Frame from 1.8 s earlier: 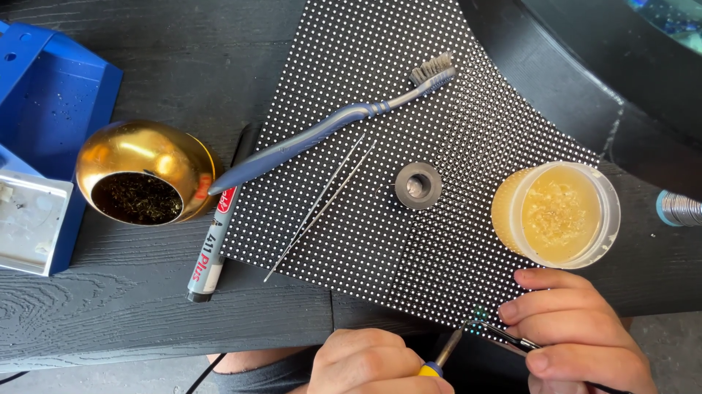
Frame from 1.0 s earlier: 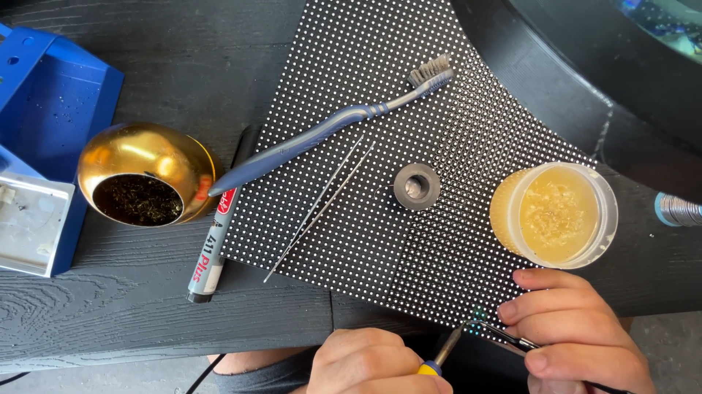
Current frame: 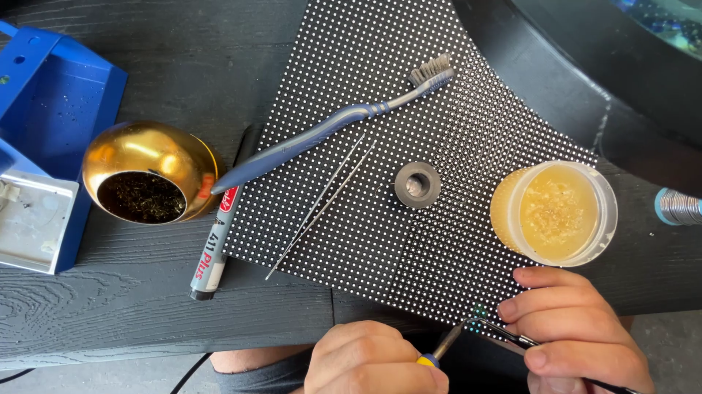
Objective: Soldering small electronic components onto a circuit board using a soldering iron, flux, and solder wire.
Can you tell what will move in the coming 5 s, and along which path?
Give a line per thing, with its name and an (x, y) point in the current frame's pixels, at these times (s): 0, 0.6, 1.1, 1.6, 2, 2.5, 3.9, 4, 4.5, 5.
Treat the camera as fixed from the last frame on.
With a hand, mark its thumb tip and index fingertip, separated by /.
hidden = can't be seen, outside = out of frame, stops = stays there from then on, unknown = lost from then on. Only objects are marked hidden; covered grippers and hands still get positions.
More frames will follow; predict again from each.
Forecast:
left hand: (422, 378)/(443, 385) (426, 372)/(445, 385) (423, 375)/(443, 384) (431, 369)/(444, 383) (432, 377)/(445, 380) (427, 370)/(442, 382) (428, 369)/(441, 382) (429, 372)/(441, 383) (434, 373)/(448, 380) (439, 373)/(450, 378)

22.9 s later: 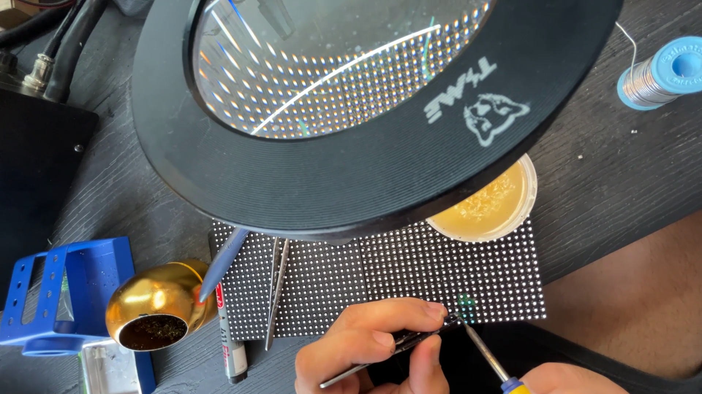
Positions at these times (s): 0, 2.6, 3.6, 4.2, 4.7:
blue and yellow soldering iron: (516, 389) outside outside outside outside
black tweezers: (393, 349) (324, 312) (288, 305) stops
left hand: (425, 329)/(382, 343) outside outside outside outside
right hand: (663, 28)/(646, 39) outside outside (594, 364)/(580, 265) (539, 392)/(506, 298)

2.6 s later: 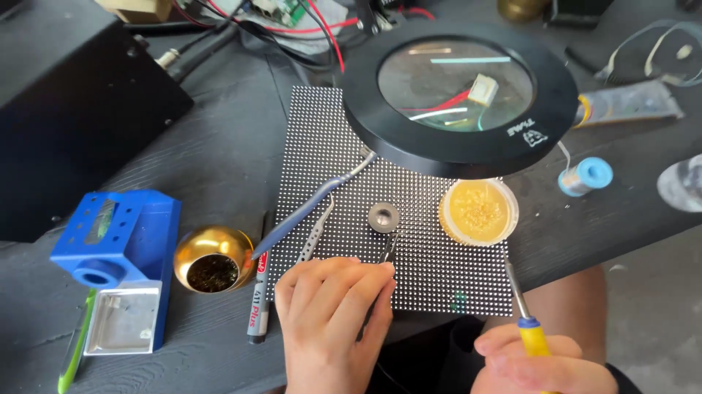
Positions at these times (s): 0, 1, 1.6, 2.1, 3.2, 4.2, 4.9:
blue and yellow soldering iron: (535, 344) (439, 352) (401, 341) (424, 349) (418, 325) outside outside
black tweezers: (382, 274) (352, 265) stops
left hand: (389, 276)/(391, 271) (431, 377)/(433, 384) (401, 359)/(398, 360) (427, 351)/(424, 360) (424, 326)/(429, 343) outside outside
right hand: (539, 383)/(530, 367) (501, 376)/(435, 343) (576, 270)/(563, 238) (542, 302)/(518, 264) (516, 318)/(496, 268) (543, 376)/(520, 329) (587, 390)/(564, 361)

